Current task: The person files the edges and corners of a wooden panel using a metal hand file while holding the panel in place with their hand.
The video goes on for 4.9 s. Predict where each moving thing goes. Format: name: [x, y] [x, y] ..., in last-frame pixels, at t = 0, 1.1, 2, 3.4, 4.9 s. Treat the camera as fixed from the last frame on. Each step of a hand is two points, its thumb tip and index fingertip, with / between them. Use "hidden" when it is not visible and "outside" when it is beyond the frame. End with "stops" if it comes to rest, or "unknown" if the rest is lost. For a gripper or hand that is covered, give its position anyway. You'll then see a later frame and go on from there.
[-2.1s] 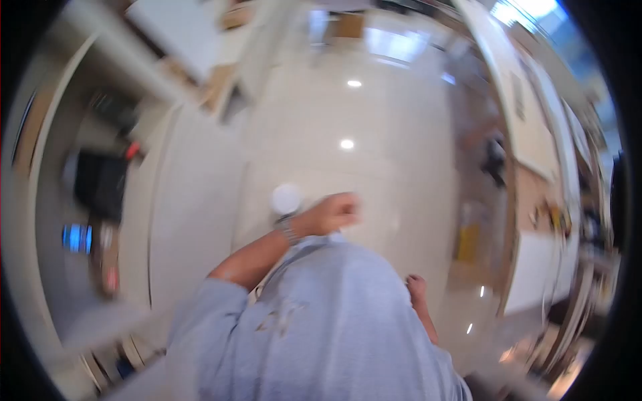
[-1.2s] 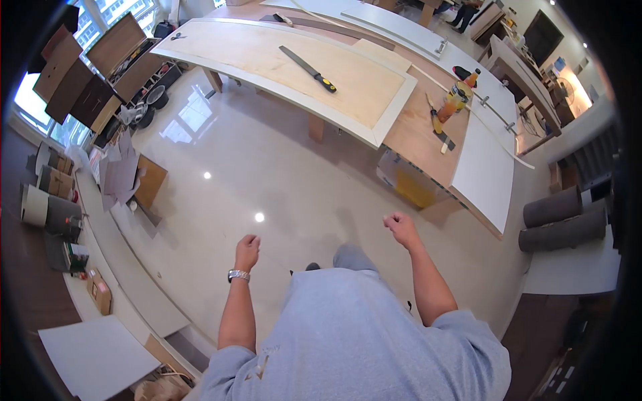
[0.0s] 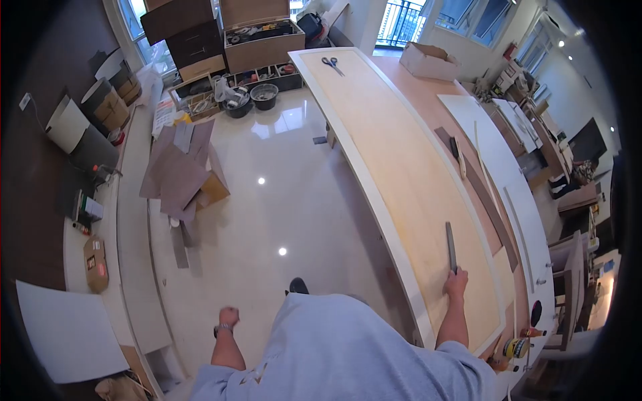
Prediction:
metal hand file with black and yellow handle: [452, 261] [261, 74] [311, 57] [253, 65] [274, 67]
left hand: [238, 311]/[236, 314] [231, 95]/[234, 97] [286, 43]/[286, 47] [280, 54]/[290, 51] [301, 53]/[313, 53]
right hand: [451, 272]/[457, 267] [259, 63]/[258, 65] [308, 40]/[312, 45] [252, 52]/[257, 54] [268, 57]/[276, 56]

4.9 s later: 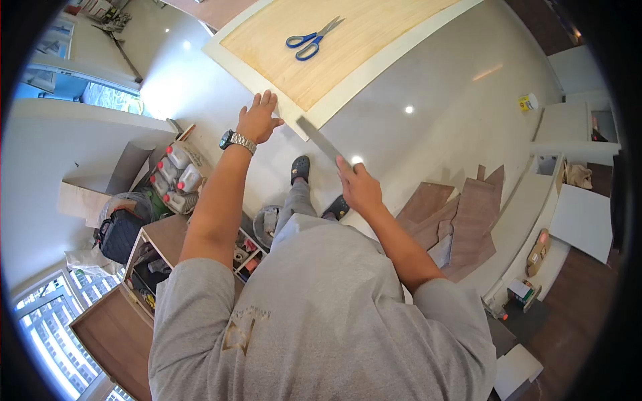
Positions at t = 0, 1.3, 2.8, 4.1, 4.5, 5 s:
metal hand file with black and yellow handle: [339, 162] [347, 158] [342, 111] [262, 170] [275, 159] [262, 154]
right hand: [341, 174]/[337, 157] [347, 168]/[344, 150] [346, 132]/[343, 116] [313, 159]/[307, 129] [323, 146]/[319, 118] [304, 124]/[311, 95]

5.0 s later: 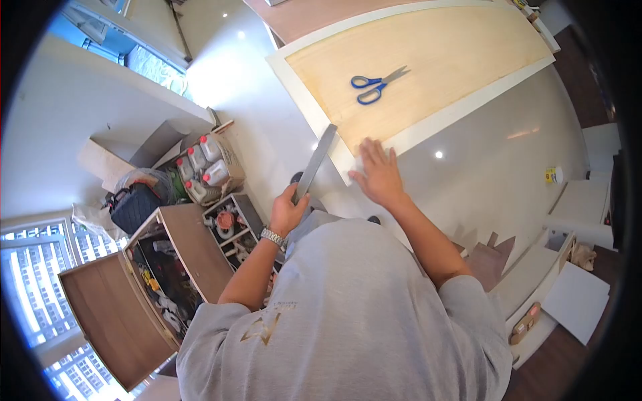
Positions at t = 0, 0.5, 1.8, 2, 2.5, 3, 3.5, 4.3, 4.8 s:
metal hand file with black and yellow handle: [303, 185] [231, 122] [267, 101] [271, 101] [273, 105] [269, 109] [271, 114] [286, 112] [290, 114]
left hand: [308, 195]/[298, 184] [234, 126]/[234, 118] [256, 109]/[270, 96] [259, 111]/[273, 96] [260, 114]/[275, 101] [255, 119]/[271, 105] [256, 123]/[271, 109] [271, 121]/[288, 107] [275, 122]/[292, 110]
right hand: [352, 171]/[364, 144] [307, 128]/[305, 109] [366, 144]/[395, 160] [365, 143]/[393, 159] [364, 143]/[392, 159] [363, 142]/[392, 158] [366, 147]/[392, 158] [369, 144]/[392, 167] [369, 143]/[392, 167]

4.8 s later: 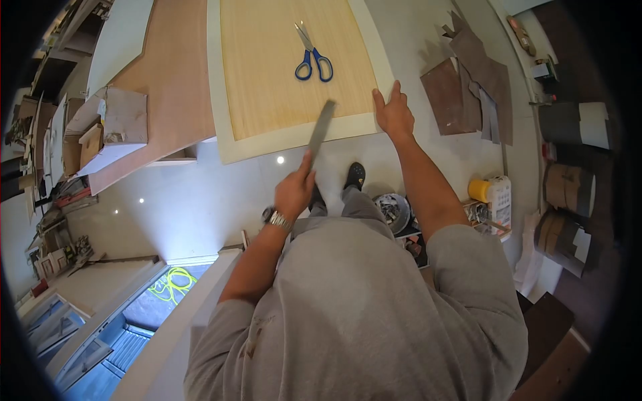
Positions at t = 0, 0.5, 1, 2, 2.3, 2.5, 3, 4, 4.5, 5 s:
metal hand file with black and yellow handle: [311, 156] [322, 149] [316, 149] [308, 177] [342, 138] [315, 177] [315, 179] [410, 138] [332, 184] [284, 183]
left hand: [313, 176]/[307, 152] [325, 169]/[320, 144] [317, 171]/[308, 146] [315, 191]/[305, 170] [347, 156]/[338, 134] [322, 195]/[311, 174] [322, 195]/[311, 177] [335, 156]/[318, 121] [267, 154]/[265, 122] [245, 143]/[253, 99]
right hand: [375, 92]/[400, 83] [382, 90]/[399, 83] [381, 92]/[399, 81] [375, 118]/[383, 98] [380, 122]/[386, 102] [382, 124]/[383, 102] [383, 126]/[384, 102] [412, 136]/[396, 138] [322, 194]/[341, 177] [277, 198]/[286, 180]

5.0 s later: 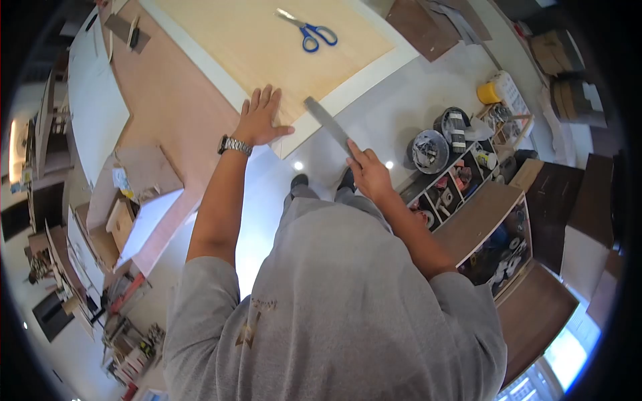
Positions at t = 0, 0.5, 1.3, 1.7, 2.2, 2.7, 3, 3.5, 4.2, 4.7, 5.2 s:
metal hand file with black and yellow handle: [349, 145] [324, 136] [314, 147] [313, 157] [316, 130] [319, 122] [325, 146] [332, 119] [335, 148] [331, 157] [327, 156]
left hand: [291, 129]/[277, 88] [289, 135]/[278, 89] [279, 135]/[281, 92] unknown
right hand: [350, 162]/[350, 142] [323, 154]/[326, 136] [313, 166]/[316, 150] [309, 176]/[313, 160] [313, 148]/[317, 133] [317, 141]/[321, 125] [323, 161]/[326, 145] [332, 136]/[335, 121] [332, 165]/[335, 149] [329, 168]/[331, 152] [325, 173]/[329, 156]

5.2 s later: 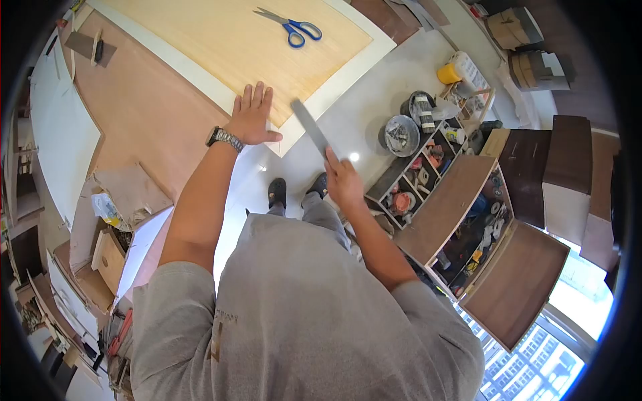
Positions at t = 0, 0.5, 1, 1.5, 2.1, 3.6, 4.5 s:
metal hand file with black and yellow handle: [325, 148] [314, 132] [320, 107] [340, 147] [341, 141] [338, 108] [331, 111]
left hand: [277, 138]/[268, 88] [277, 139]/[269, 89] [276, 140]/[268, 89] [298, 135]/[279, 85] [300, 138]/[280, 87] stops
right hand: [326, 165]/[326, 149] [317, 150]/[316, 134] [322, 123]/[323, 107] [336, 161]/[340, 145] [341, 156]/[341, 141] [337, 125]/[338, 111] [334, 126]/[334, 111]

